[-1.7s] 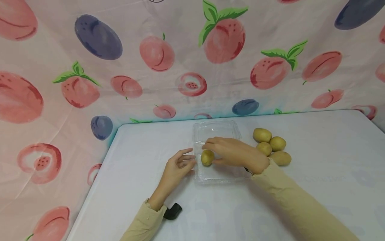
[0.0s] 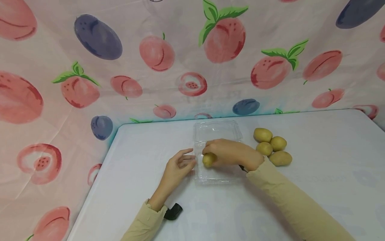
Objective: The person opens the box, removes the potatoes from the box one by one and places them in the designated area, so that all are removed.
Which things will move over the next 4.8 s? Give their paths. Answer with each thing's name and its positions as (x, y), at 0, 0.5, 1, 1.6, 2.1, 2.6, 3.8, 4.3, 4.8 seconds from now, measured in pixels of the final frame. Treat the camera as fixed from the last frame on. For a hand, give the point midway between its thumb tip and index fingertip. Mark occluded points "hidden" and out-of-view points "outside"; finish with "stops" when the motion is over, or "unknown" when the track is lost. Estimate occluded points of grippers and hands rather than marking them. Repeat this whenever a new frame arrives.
yellow potato: (209, 159) (215, 156) (222, 152) (231, 149) (240, 147) (249, 146) (272, 144) (282, 143) (292, 145)
right hand: (208, 160) (213, 158) (221, 156) (230, 152) (239, 150) (248, 148) (271, 147) (283, 147) (292, 148)

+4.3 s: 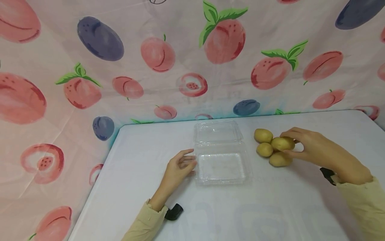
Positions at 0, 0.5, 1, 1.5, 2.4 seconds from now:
yellow potato: (282, 143) (293, 145) (296, 147) stops
right hand: (283, 147) (292, 148) (295, 149) stops

